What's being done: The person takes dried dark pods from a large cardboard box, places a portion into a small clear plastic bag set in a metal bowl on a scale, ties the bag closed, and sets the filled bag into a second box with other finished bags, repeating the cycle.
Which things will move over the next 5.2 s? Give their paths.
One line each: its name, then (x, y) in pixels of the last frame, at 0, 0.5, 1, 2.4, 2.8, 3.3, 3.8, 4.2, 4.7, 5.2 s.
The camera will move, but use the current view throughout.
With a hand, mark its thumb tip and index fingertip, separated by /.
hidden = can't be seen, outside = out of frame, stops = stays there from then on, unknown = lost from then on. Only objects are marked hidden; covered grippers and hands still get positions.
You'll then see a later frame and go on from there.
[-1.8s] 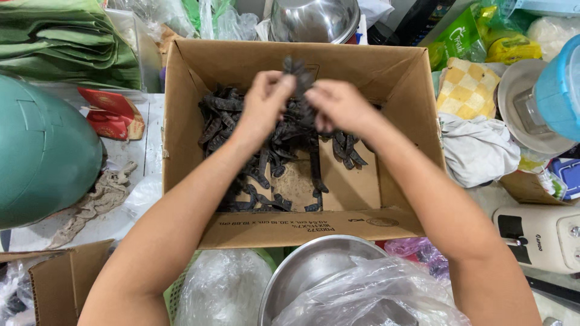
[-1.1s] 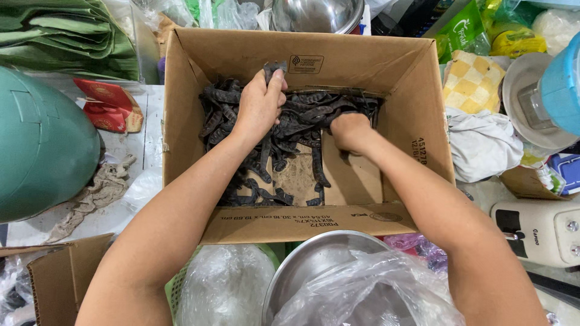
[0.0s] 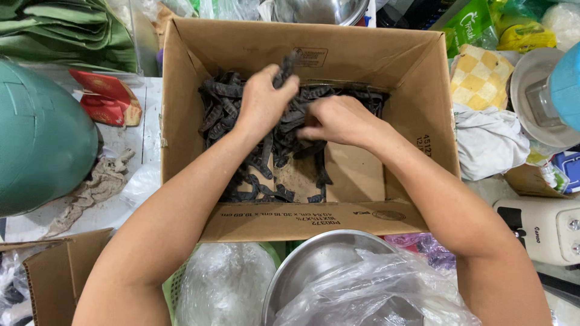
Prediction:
bunch of dried dark pods: (285, 74) (282, 66) (284, 65) (274, 57) (277, 56) (285, 59) (275, 48) (270, 42) (275, 50) (283, 57)
left hand: (295, 78)/(284, 87) (289, 77)/(277, 73) (297, 68)/(294, 72) (286, 58)/(278, 61) (287, 62)/(276, 59) (293, 68)/(288, 68) (285, 52)/(286, 54) (279, 50)/(276, 52) (281, 62)/(273, 60) (287, 72)/(276, 66)
right hand: (305, 137)/(320, 127) (311, 142)/(309, 133) (333, 83)/(331, 81) (344, 95)/(353, 88) (310, 168)/(321, 161) (318, 84)/(319, 90) (305, 89)/(306, 90) (319, 128)/(310, 122) (329, 97)/(324, 95) (310, 159)/(287, 134)

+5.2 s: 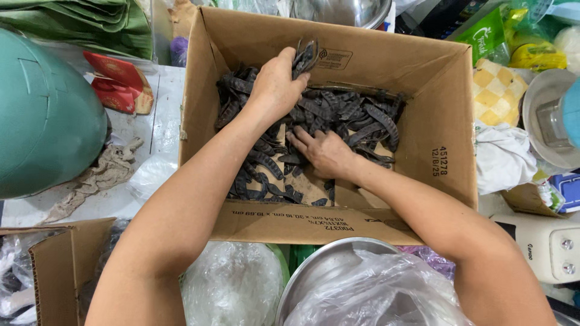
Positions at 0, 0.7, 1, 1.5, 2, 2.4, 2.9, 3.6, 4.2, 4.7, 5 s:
bunch of dried dark pods: (304, 60) (303, 59) (302, 60) (304, 55) (321, 78) (309, 61) (298, 56) (309, 56) (312, 52) (304, 53) (279, 47)
small handful of dried dark pods: hidden hidden hidden hidden hidden hidden hidden hidden (318, 172) (303, 135) (400, 104)
left hand: (307, 75)/(295, 68) (303, 75)/(291, 63) (303, 76)/(291, 63) (307, 67)/(296, 57) (327, 99)/(331, 92) (318, 79)/(319, 74) (304, 63)/(293, 58) (318, 70)/(300, 64) (320, 66)/(301, 61) (314, 66)/(296, 56) (297, 62)/(289, 52)
right hand: (318, 163)/(297, 137) (360, 130)/(361, 96) (313, 150)/(297, 138) (327, 114)/(323, 108) (351, 69)/(349, 65) (354, 61)/(354, 56) (329, 128)/(322, 119) (296, 171)/(297, 160) (282, 187)/(279, 177) (302, 150)/(300, 136) (385, 129)/(384, 111)

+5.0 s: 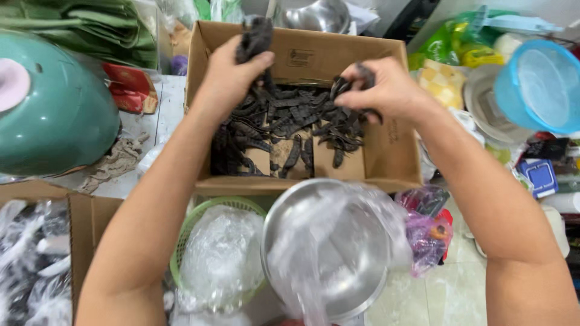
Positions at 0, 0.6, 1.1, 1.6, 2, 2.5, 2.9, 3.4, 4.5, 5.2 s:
bunch of dried dark pods: (256, 47) (311, 170) (360, 235) (263, 203) (252, 186) (325, 186) (312, 181) (309, 183) (328, 218) (310, 269)
small clear plastic bag: (333, 243) (333, 243) (318, 212) (319, 185) (312, 186) (339, 201) (320, 199) (316, 197) (331, 214) (335, 250)
small handful of dried dark pods: (355, 89) (329, 202) (356, 165) (311, 202) (305, 187) (310, 201) (310, 201) (310, 201) (324, 214) (305, 277)
left hand: (271, 57)/(264, 52) (382, 259)/(356, 244) (386, 315)/(372, 281) (257, 244)/(253, 232) (246, 227)/(240, 209) (338, 239)/(325, 210) (308, 185)/(313, 177) (316, 196)/(311, 176) (247, 254)/(241, 263) (237, 158)/(217, 147)
right hand: (339, 101)/(339, 90) (340, 241)/(347, 219) (340, 194)/(334, 183) (310, 217)/(308, 203) (327, 197)/(319, 188) (349, 269)/(360, 252) (377, 268)/(380, 265) (377, 263)/(381, 262) (457, 268)/(445, 265) (369, 141)/(363, 109)

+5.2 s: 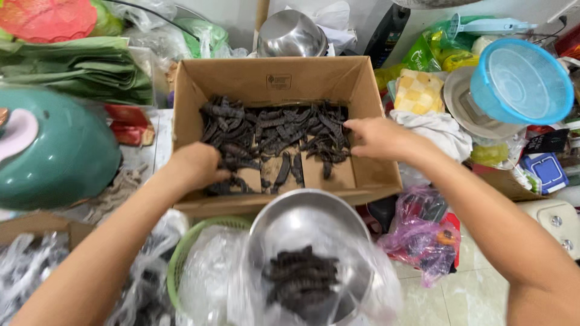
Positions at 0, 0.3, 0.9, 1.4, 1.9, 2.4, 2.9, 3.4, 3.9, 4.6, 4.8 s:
bunch of dried dark pods: hidden hidden hidden hidden hidden (256, 115) (251, 86) (251, 79) (253, 85) (253, 97) (253, 95)
left hand: (229, 178)/(210, 170) (237, 157)/(211, 118) (267, 168)/(257, 160) (255, 130)/(243, 121) (265, 122)/(264, 114) (241, 127)/(246, 120) (244, 95)/(244, 93) (247, 83)/(242, 80) (251, 90)/(247, 86) (252, 99)/(249, 100) (251, 98)/(249, 97)
right hand: (354, 151)/(345, 121) (325, 150)/(333, 108) (324, 161)/(312, 156) (283, 120)/(291, 111) (288, 128)/(287, 113) (279, 162)/(260, 158) (288, 144)/(280, 130) (280, 160)/(271, 125) (294, 158)/(285, 146) (276, 144)/(280, 131) (262, 145)/(264, 128)

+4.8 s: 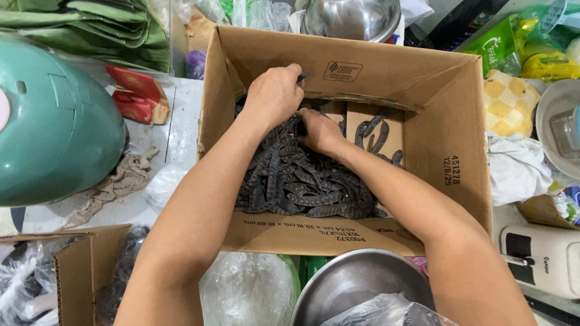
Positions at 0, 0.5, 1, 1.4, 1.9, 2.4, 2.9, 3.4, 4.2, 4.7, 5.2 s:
bunch of dried dark pods: (300, 79) (306, 85) (309, 85) (299, 61) (287, 67) (310, 106) (302, 88) (297, 79) (306, 84) (304, 67) (295, 61)
left hand: (297, 83)/(293, 80) (317, 97)/(309, 91) (326, 97)/(319, 93) (302, 61)/(296, 57) (289, 74)/(291, 75) (316, 116)/(313, 111) (304, 96)/(303, 94) (305, 84)/(298, 89) (320, 94)/(311, 97) (315, 68)/(310, 65) (303, 52)/(301, 55)
right hand: (295, 137)/(301, 115) (345, 110)/(346, 103) (338, 100)/(332, 96) (328, 125)/(321, 123) (352, 130)/(358, 119) (339, 121)/(336, 115) (377, 136)/(375, 133) (319, 146)/(316, 121) (328, 113)/(321, 116) (319, 101)/(311, 94) (252, 138)/(252, 117)

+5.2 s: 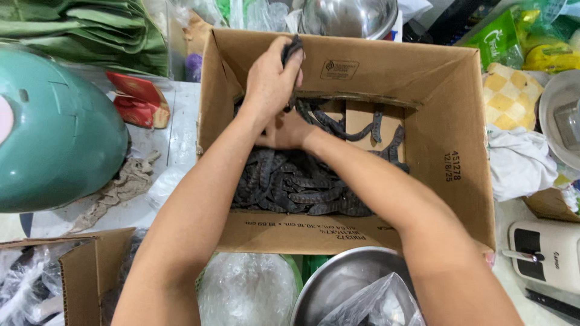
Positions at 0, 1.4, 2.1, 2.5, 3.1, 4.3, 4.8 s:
bunch of dried dark pods: (292, 62) (296, 45) (301, 45) (301, 47) (301, 48) (290, 40) (227, 138)
few curved dried dark pods: hidden hidden hidden hidden hidden (302, 114) (416, 164)
left hand: (299, 53)/(298, 56) (304, 46)/(306, 43) (308, 47)/(304, 45) (307, 49)/(302, 50) (306, 52)/(300, 51) (297, 38)/(289, 42) (244, 88)/(253, 105)
right hand: (252, 140)/(252, 119) (296, 120)/(294, 117) (278, 138)/(275, 123) (243, 135)/(240, 126) (256, 127)/(258, 107) (302, 115)/(303, 119) (414, 171)/(397, 162)

